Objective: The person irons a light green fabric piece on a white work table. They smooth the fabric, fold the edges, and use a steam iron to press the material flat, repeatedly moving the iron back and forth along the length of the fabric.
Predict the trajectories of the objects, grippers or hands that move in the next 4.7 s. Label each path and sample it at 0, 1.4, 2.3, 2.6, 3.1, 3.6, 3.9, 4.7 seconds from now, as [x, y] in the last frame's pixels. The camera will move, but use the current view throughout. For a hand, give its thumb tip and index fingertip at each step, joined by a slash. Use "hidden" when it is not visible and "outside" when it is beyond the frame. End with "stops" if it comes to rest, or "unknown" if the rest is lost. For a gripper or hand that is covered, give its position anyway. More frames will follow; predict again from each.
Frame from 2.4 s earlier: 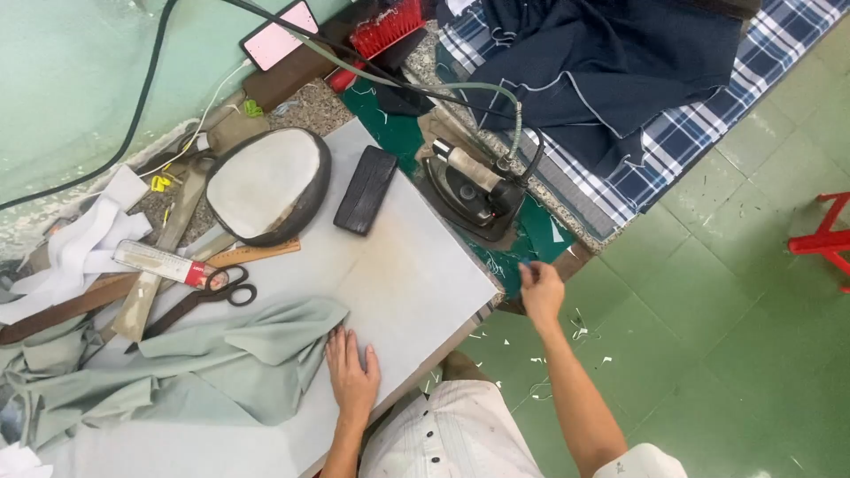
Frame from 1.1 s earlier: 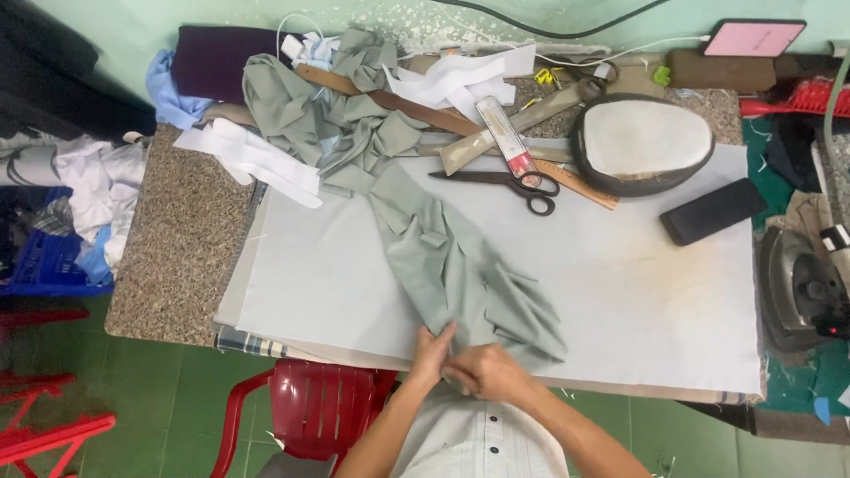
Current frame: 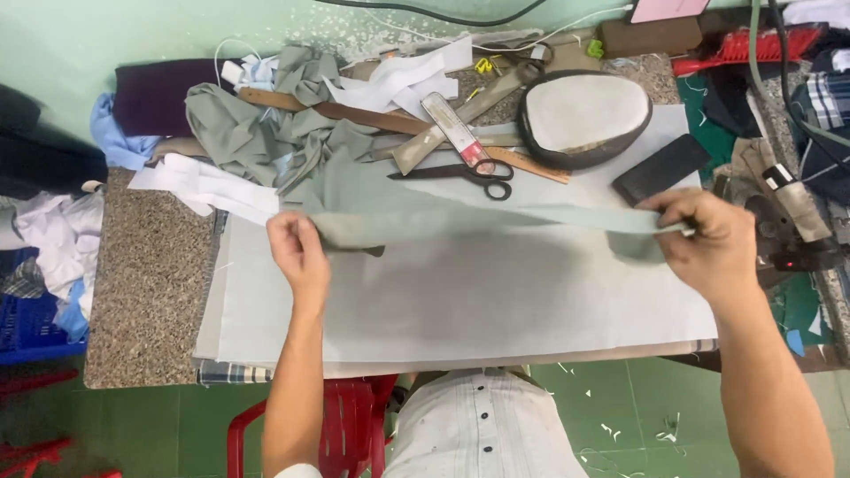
light green fabric piece: [478, 223] [448, 293] [516, 295] [524, 295] [462, 316] [464, 316] [470, 312] [472, 321]
left hand: [301, 222]/[303, 225] [413, 310]/[386, 285] [419, 355]/[392, 333] [410, 343]/[382, 320] [328, 363]/[298, 340] [290, 312]/[260, 297] [293, 314]/[268, 296] [344, 290]/[321, 270]
right hand: [671, 231]/[670, 230] [731, 333]/[762, 332] [649, 332]/[683, 308] [654, 333]/[682, 309] [568, 353]/[593, 324] [510, 327]/[527, 299] [485, 317]/[499, 290] [595, 270]/[615, 252]

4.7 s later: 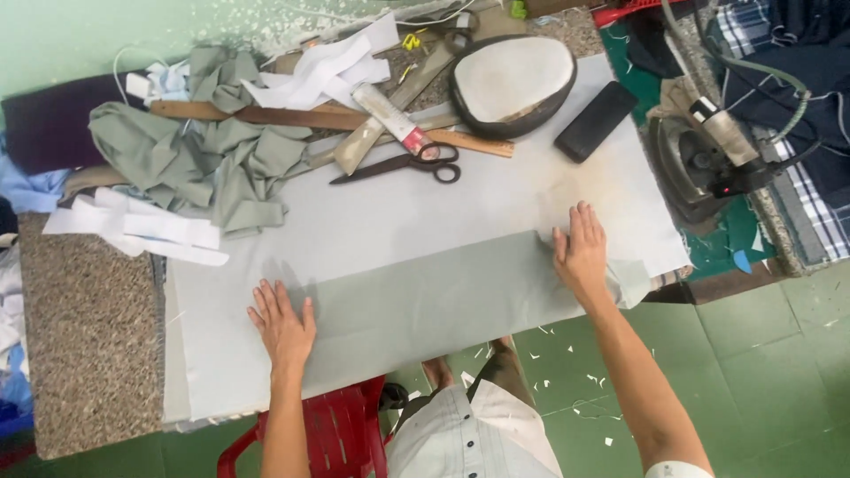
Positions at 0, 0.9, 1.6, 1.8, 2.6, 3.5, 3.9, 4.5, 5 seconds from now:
light green fabric piece: [445, 305] [452, 292] [451, 297] [451, 299] [454, 290] [440, 303] [430, 305] stops
black rectangular block: [596, 121] [596, 121] [596, 121] [596, 121] [596, 121] [596, 121] [596, 121] [599, 134] [442, 282]
left hand: [308, 301]/[279, 284] [390, 231]/[360, 210] [356, 333]/[316, 322] [325, 322]/[278, 315] [375, 333]/[347, 313] [340, 355]/[306, 335] [451, 264]/[427, 246] [610, 161]/[598, 129] [459, 301]/[439, 283]
right hand: [553, 231]/[569, 210] [564, 154]/[590, 129] [607, 245]/[629, 216] [531, 292]/[541, 263] [566, 291]/[579, 261] [541, 305]/[550, 269] [688, 187]/[704, 166] [699, 121]/[723, 123] [699, 139]/[715, 126]

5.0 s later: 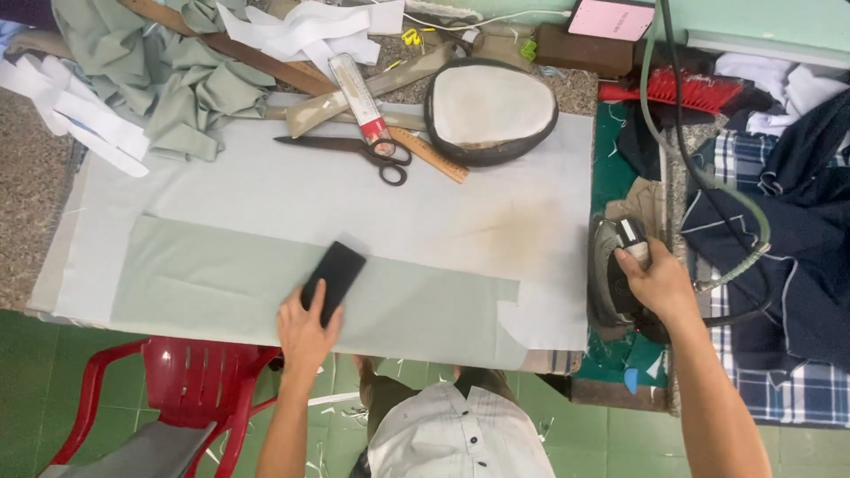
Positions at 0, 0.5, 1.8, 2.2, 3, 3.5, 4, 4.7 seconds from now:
steam iron: [627, 272] [319, 294] [546, 260] [556, 236] [362, 274] [176, 252] [131, 220] [194, 223]
black rectangular block: [332, 281] [197, 242] [337, 265] [510, 295] [489, 301] stops
left hand: [339, 306]/[324, 281] [210, 260]/[183, 239] [347, 291]/[332, 259] [522, 325]/[509, 293] [240, 245]/[229, 221] [140, 270]/[108, 263] [138, 270]/[107, 266] [170, 239]/[157, 211]
right hand: [619, 250]/[646, 244] [270, 301]/[300, 275] [533, 239]/[556, 242] [537, 222]/[564, 218] [340, 276]/[361, 249] [139, 259]/[171, 239] [87, 220]/[120, 203] [157, 219]/[196, 204]

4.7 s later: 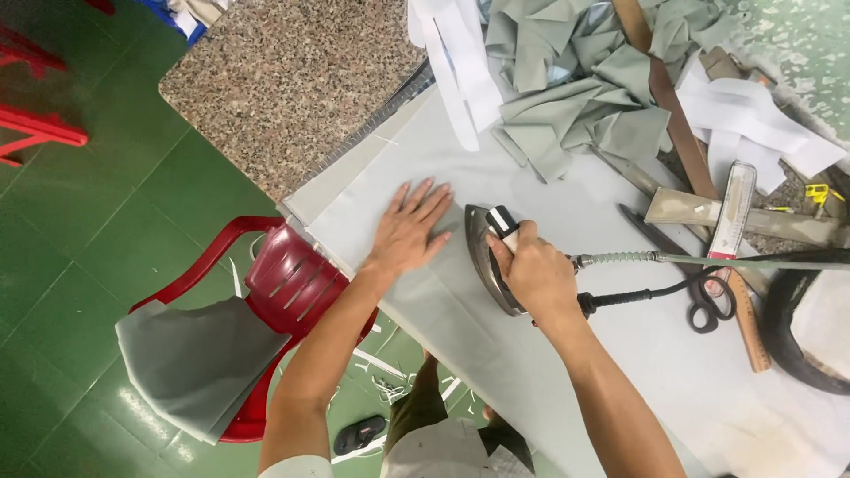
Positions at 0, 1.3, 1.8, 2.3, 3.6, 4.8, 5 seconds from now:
steam iron: [509, 259] [527, 315] [700, 409] [801, 451] [617, 428] [408, 280] [406, 281]
black rectangular block: outside outside outside outside outside [533, 372] [529, 373]
left hand: [452, 237]/[452, 197] [469, 260]/[457, 214] [493, 297]/[483, 252] outside outside [554, 397]/[575, 371] [553, 386]/[574, 369]
right hand: [492, 242]/[523, 240] [514, 297]/[538, 302] [706, 402]/[721, 398] [807, 446]/[828, 439] [605, 426]/[622, 406] [373, 268]/[406, 254] [370, 266]/[402, 250]

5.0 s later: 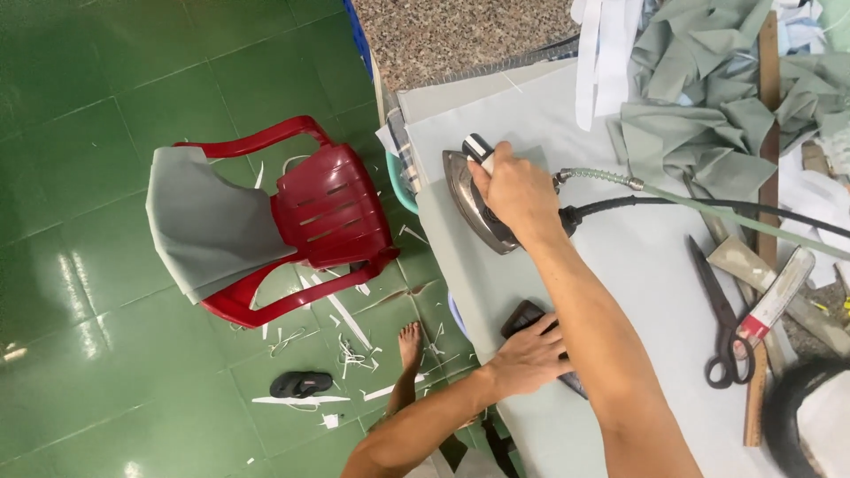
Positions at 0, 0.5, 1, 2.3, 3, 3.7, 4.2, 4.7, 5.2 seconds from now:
light green fabric piece: [511, 285] [511, 285] [511, 285] [511, 285] [528, 343] [516, 347] stops
steam iron: [489, 199] [560, 311] outside outside outside outside outside outside outside
black rectangular block: [547, 348] [488, 361] [597, 440] [735, 410] stops
left hand: [560, 373]/[596, 358] [489, 389]/[513, 360] [579, 456]/[620, 444] outside outside outside outside outside outside
right hand: [469, 166]/[500, 168] [552, 287]/[579, 287] outside outside outside outside outside outside outside

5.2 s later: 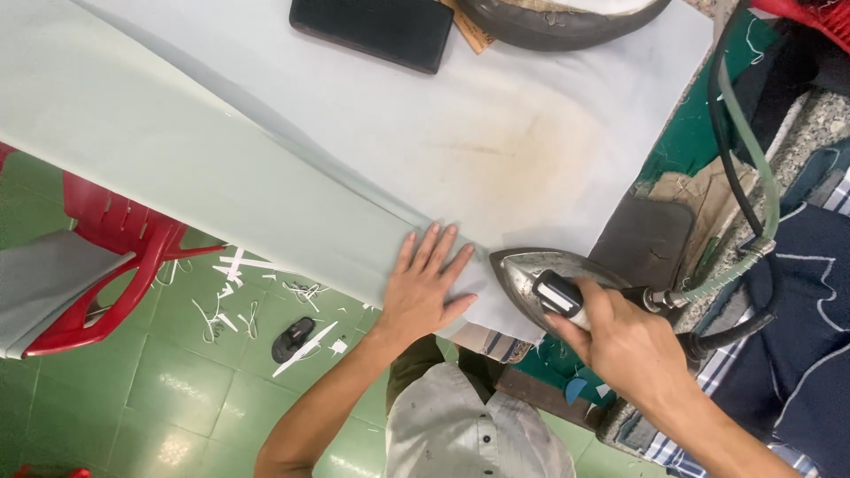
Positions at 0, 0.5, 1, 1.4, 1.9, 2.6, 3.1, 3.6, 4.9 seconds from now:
steam iron: [564, 295] [553, 289] [550, 285] [549, 283] [544, 275] [532, 266] [507, 250] [497, 246] [444, 222]
left hand: [479, 295]/[472, 243] [479, 293]/[473, 241] [479, 294]/[473, 241] [478, 292]/[473, 241] [441, 258]/[427, 210] [429, 253]/[420, 204] [430, 256]/[422, 205] [373, 226]/[362, 175] [360, 219]/[352, 169]
right hand: [552, 326]/[584, 280] [535, 320]/[567, 278] [529, 317]/[560, 273] [527, 311]/[558, 270] [523, 303]/[553, 264] [512, 294]/[541, 257] [488, 273]/[508, 236] [479, 267]/[499, 229] [413, 233]/[439, 198]

